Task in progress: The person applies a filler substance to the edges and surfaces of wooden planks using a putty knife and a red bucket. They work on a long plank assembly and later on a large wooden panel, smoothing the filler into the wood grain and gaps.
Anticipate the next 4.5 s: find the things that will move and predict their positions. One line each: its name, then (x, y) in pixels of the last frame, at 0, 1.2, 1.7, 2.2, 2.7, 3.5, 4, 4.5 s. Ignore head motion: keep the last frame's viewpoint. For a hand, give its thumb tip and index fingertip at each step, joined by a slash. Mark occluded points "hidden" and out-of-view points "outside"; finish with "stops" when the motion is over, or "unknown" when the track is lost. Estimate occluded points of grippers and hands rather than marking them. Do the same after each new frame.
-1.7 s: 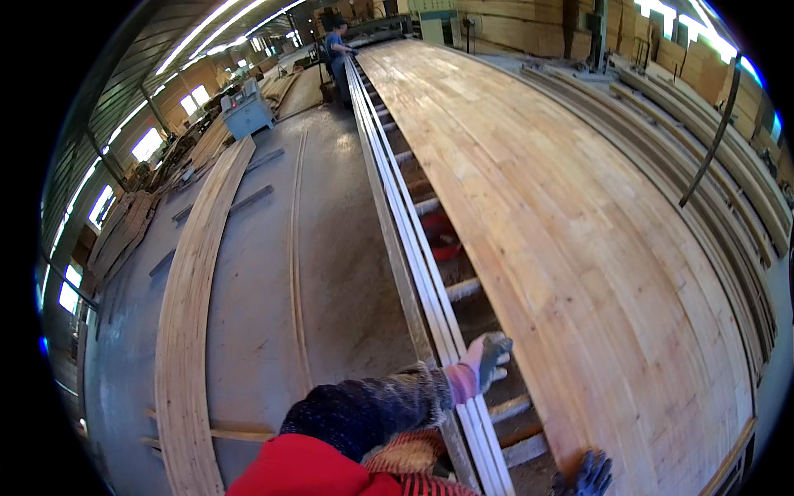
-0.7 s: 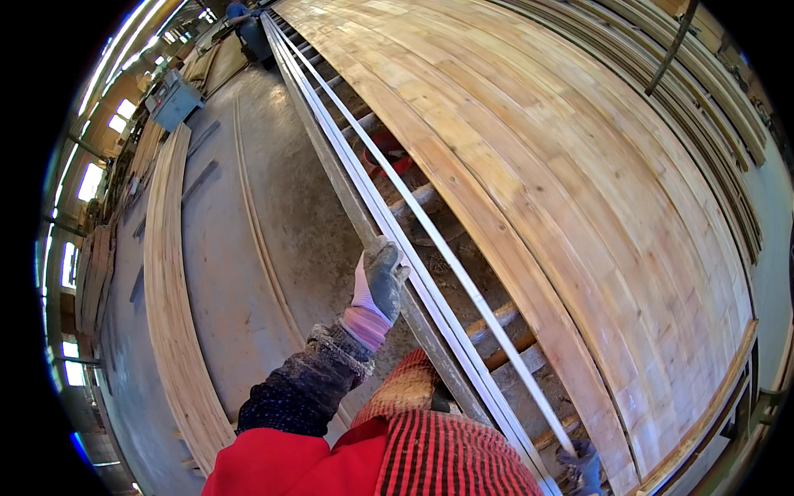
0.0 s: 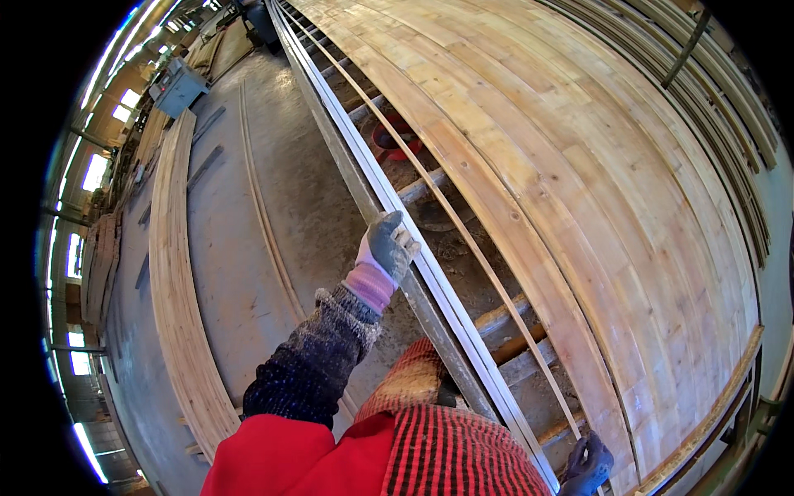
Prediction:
long thin wooden strip: (448, 208) (472, 236) (472, 236) (472, 236) (472, 236) (472, 236) (492, 267) (468, 240)
long thin wooden strip: (418, 242) (420, 211) (451, 230) (465, 243) (465, 243) (467, 286) (454, 262) (444, 246)
long thin wooden strip: (413, 249) (388, 229) (423, 247) (435, 256) (463, 287) (456, 293) (442, 268) (433, 257)
left hand: (386, 216)/(399, 210) (403, 207)/(403, 204) (391, 206)/(399, 211) (392, 212)/(406, 204) (417, 232)/(424, 230) (417, 225)/(428, 226) (417, 225)/(428, 225) (418, 227)/(426, 232)
right hand: (577, 445)/(586, 434) (535, 405)/(536, 402) (552, 411)/(559, 397) (519, 418)/(525, 404) (540, 408)/(548, 391) (540, 406)/(544, 386) (553, 396)/(560, 378) (551, 396)/(554, 387)

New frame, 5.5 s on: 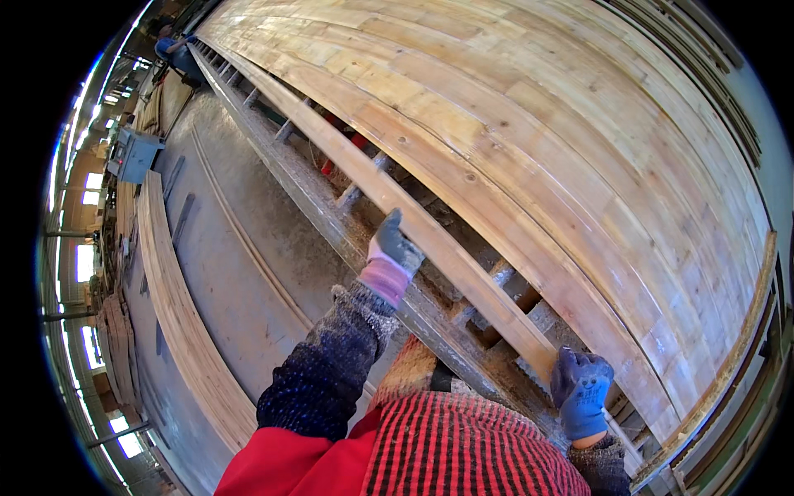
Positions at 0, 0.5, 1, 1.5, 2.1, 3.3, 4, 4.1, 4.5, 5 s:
long thin wooden strip: (424, 219) (453, 215) (528, 290) (538, 298) hidden hidden hidden hidden hidden hidden
long thin wooden strip: (418, 227) (447, 224) (517, 293) (531, 305) hidden hidden hidden hidden hidden hidden
long thin wooden strip: (412, 234) (442, 231) (516, 304) (524, 311) hidden hidden hidden hidden hidden hidden
left hand: (396, 210)/(409, 212) (407, 192)/(423, 188) (396, 171)/(422, 175) (378, 196)/(393, 198) (292, 344)/(297, 335) (208, 299)/(216, 296) (162, 168)/(165, 164) (167, 172)/(170, 168) (175, 173)/(179, 173) (164, 115)/(166, 113)
right hand: (563, 366)/(568, 355) (560, 354)/(591, 322) (556, 348)/(595, 319) (555, 350)/(595, 320) (525, 314)/(544, 276) (165, 154)/(161, 151) (179, 99)/(179, 96) (175, 96)/(175, 94) (167, 81)/(166, 79) (192, 48)/(193, 44)

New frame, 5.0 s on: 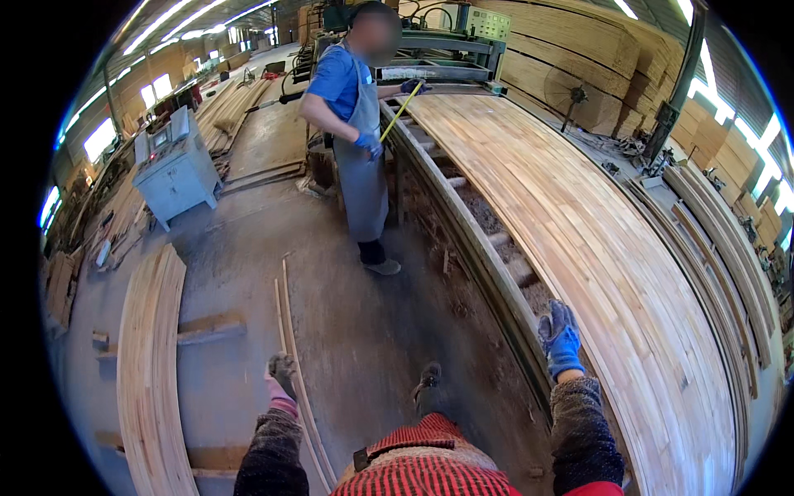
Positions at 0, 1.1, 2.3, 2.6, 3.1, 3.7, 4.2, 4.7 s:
left hand: (270, 360)/(279, 356) (412, 145)/(419, 148) (453, 158)/(448, 168) (453, 157)/(450, 167) (454, 161)/(452, 171) (424, 145)/(431, 154) (283, 265)/(287, 267) (226, 238)/(233, 236)
right hand: (545, 318)/(553, 302) (477, 207)/(495, 194) (470, 190)/(485, 181) (470, 192)/(486, 181) (472, 195)/(486, 181) (472, 197)/(488, 183) (448, 164)/(456, 156) (289, 153)/(288, 151)

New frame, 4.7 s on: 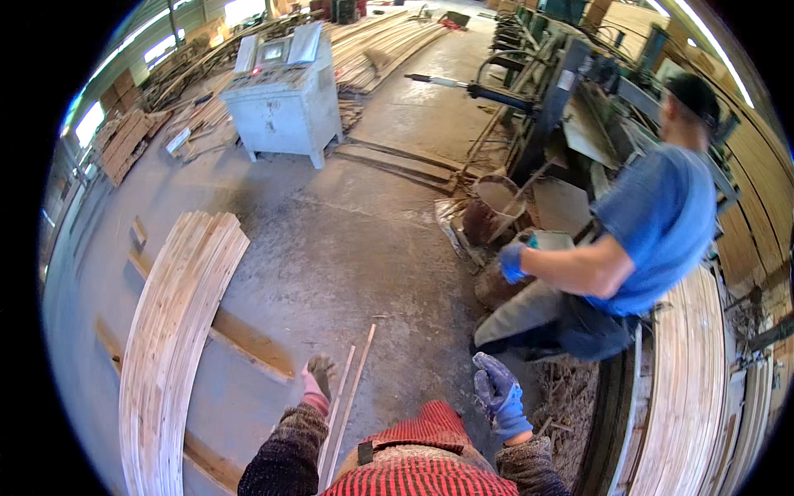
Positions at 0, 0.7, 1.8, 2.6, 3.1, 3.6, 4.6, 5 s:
left hand: (311, 359)/(324, 355) (252, 300)/(261, 304) (366, 74)/(368, 76) (394, 54)/(396, 57) (427, 30)/(429, 32) (427, 37)/(429, 37) (444, 26)/(444, 28) (454, 17)/(454, 18)
right hand: (482, 374)/(482, 360) (381, 132)/(380, 129) (443, 61)/(444, 62) (467, 49)/(466, 51) (472, 46)/(472, 48) (475, 39)/(476, 41) (475, 20)/(475, 22) (480, 16)/(480, 17)

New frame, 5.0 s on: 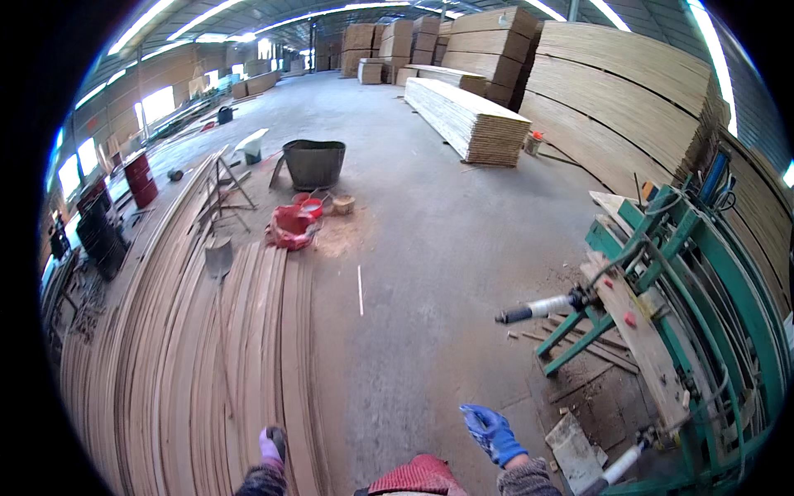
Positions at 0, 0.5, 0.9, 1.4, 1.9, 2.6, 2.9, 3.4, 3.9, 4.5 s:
large glued wooden panel: (617, 207) (617, 207) (617, 207) (617, 207) (617, 207) (617, 207) (617, 207) (617, 207) (574, 136) (565, 143)
left hand: (260, 427)/(270, 432) (314, 321)/(320, 327) (322, 243)/(328, 247) (407, 170)/(408, 170) (402, 152)/(406, 153) (460, 138)/(461, 139) (473, 136)/(473, 137) (529, 129)/(529, 131) (571, 145)/(571, 148) (573, 151)/(570, 155)
right hand: (462, 416)/(460, 408) (441, 222)/(439, 220) (456, 191)/(457, 194) (475, 165)/(475, 169) (484, 138)/(484, 141) (519, 125)/(520, 126) (535, 129)/(536, 130) (557, 139)/(561, 140) (557, 136)/(559, 137) (552, 134)/(550, 135)

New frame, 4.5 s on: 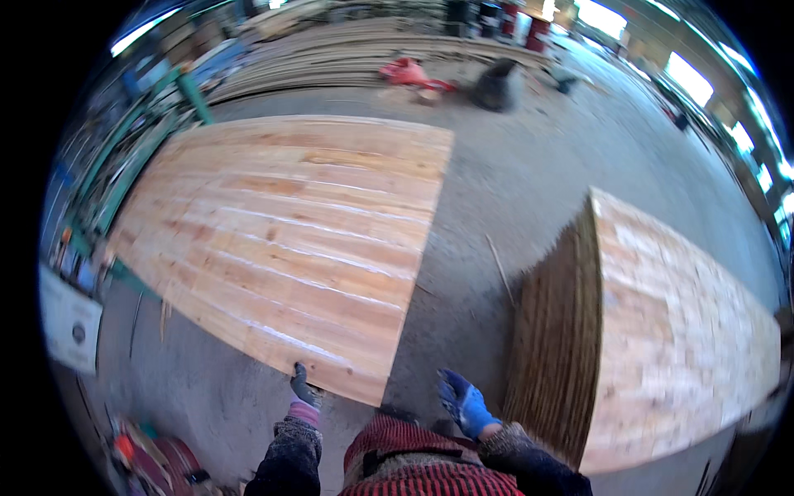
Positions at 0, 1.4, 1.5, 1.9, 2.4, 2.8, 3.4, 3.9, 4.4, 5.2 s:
large glued wooden panel: (292, 229) (405, 275) (435, 287) (594, 344) (637, 356) (651, 369) (642, 377) (639, 343) (686, 342) (755, 355)
left hand: (297, 361)/(308, 358) (195, 320)/(214, 318) (209, 326)/(231, 326) (301, 398)/(329, 401) (356, 450)/(375, 446) (349, 465)/(381, 471) (358, 400)/(365, 402) (415, 385)/(422, 391) (444, 368)/(452, 382) (496, 418)/(505, 427)
right hand: (439, 388)/(440, 373) (623, 413)/(606, 431) (642, 411)/(624, 428) (688, 404)/(673, 417) (704, 404)/(690, 418) (713, 403)/(700, 418) (722, 410)/(710, 420) (715, 419)/(702, 431) (736, 438)/(718, 452) unknown

